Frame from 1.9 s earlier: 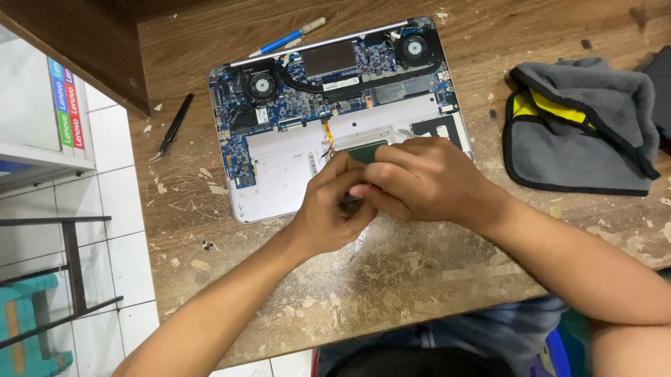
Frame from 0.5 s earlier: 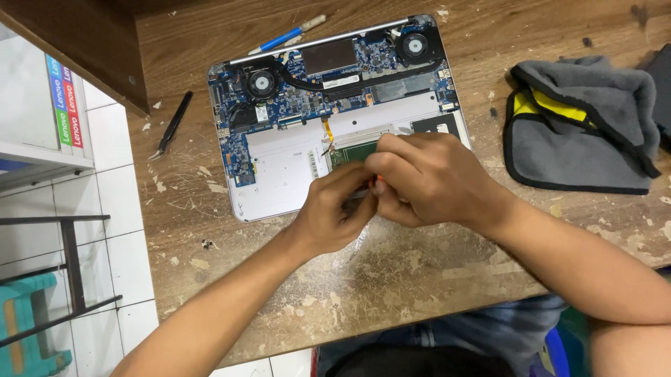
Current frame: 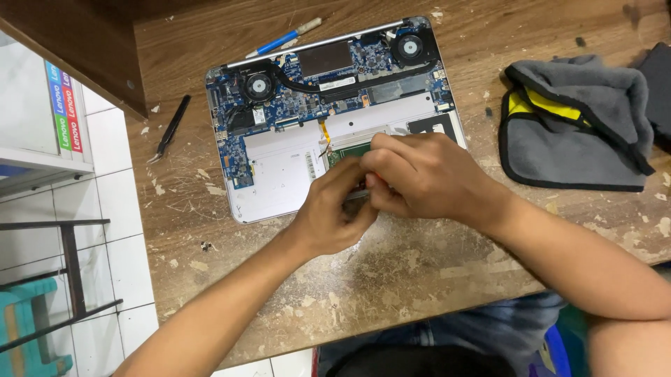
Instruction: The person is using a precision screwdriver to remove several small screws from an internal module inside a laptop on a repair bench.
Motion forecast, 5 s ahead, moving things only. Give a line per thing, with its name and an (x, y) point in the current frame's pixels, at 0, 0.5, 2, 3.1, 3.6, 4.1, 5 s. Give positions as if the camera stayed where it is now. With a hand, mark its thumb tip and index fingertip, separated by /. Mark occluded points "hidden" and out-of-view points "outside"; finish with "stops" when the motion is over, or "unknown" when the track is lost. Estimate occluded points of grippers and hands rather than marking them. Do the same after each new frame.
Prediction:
orange-handled precision screwdriver: (374, 181) (376, 180) (377, 180) (383, 173) (380, 175) (381, 172) (383, 167)
left hand: (379, 192)/(381, 180) (370, 185)/(367, 182) (372, 184)/(364, 179) (374, 184)/(378, 176) (377, 190)/(378, 175) (379, 190)/(377, 180) (375, 187)/(374, 183)
right hand: (367, 173)/(371, 171) (363, 173)/(369, 172) (362, 172)/(363, 172) (357, 173)/(371, 164) (363, 172)/(360, 166) (365, 176)/(344, 173) (367, 162)/(371, 160)

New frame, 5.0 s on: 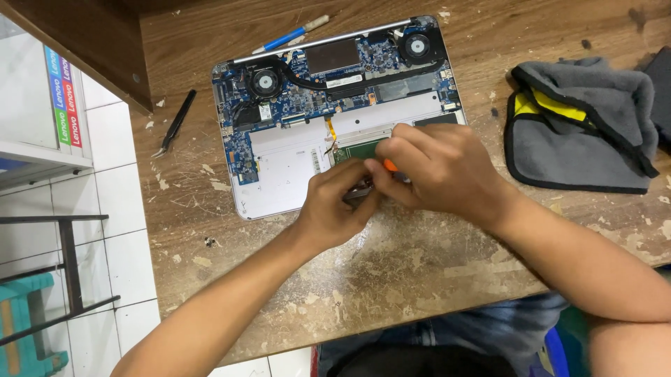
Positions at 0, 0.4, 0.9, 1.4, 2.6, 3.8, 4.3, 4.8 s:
left hand: (380, 186)/(380, 181) (382, 183)/(375, 171) (383, 186)/(390, 170) (379, 191)/(382, 179) (380, 183)/(388, 168) (380, 186)/(376, 177) (378, 181)/(377, 166) (380, 185)/(379, 167)
right hand: (374, 159)/(378, 158) (372, 163)/(385, 169) (380, 167)/(394, 167) (373, 171)/(379, 170) (369, 174)/(376, 161) (375, 176)/(366, 171) (370, 164)/(367, 154) (374, 165)/(368, 158)

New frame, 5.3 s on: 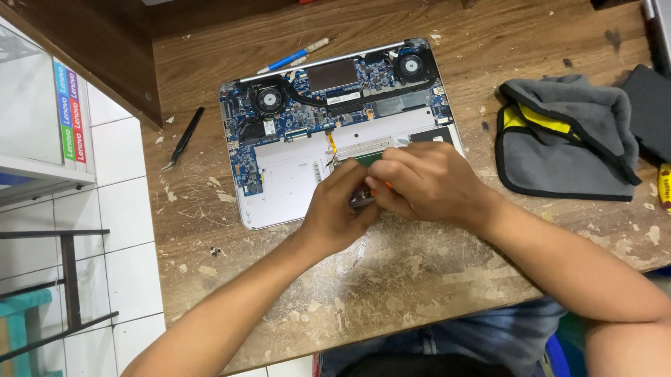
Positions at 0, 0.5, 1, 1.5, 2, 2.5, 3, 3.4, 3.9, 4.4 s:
right hand: (372, 180)/(372, 174) (377, 170)/(374, 167) (370, 175)/(376, 173) (373, 175)/(376, 171) (371, 174)/(378, 175) (366, 182)/(376, 173) (372, 169)/(380, 176) (373, 174)/(380, 181) (373, 181)/(384, 185) (377, 186)/(385, 191)

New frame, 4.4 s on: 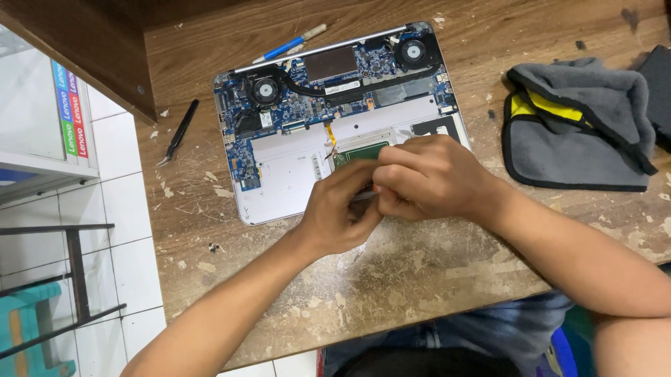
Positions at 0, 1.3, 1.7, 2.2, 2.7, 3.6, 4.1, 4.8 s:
left hand: (388, 194)/(392, 180) (384, 191)/(388, 179) (388, 190)/(386, 170) (380, 182)/(385, 175) (383, 189)/(390, 177) (382, 189)/(379, 173) (379, 185)/(381, 174) (388, 187)/(383, 173)
right hand: (378, 180)/(386, 185) (375, 168)/(386, 174) (374, 167)/(377, 165) (365, 174)/(380, 166) (375, 169)/(377, 170) (371, 171)/(373, 172) (367, 178)/(373, 167) (381, 169)/(376, 164)

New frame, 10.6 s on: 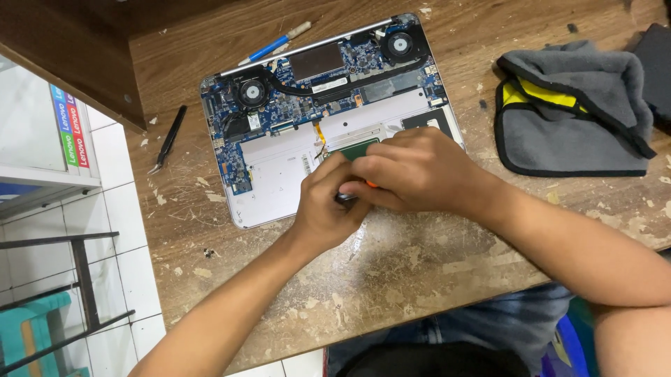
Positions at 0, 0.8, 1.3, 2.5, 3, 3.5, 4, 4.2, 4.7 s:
orange-handled precision screwdriver: (372, 184) (373, 184) (377, 173) stops
left hand: (367, 185)/(363, 183) (365, 186)/(365, 181) (374, 186)/(372, 174) (366, 186)/(368, 179) (370, 188)/(373, 175) (369, 183)/(365, 174) (374, 187)/(376, 168) stops
right hand: (349, 184)/(355, 174) (348, 183)/(357, 173) (360, 168)/(361, 169) (359, 168)/(364, 167) (364, 171)/(363, 172) (359, 172)/(368, 177) (366, 175)/(370, 171) (360, 164)/(366, 166) (358, 168)/(359, 166)

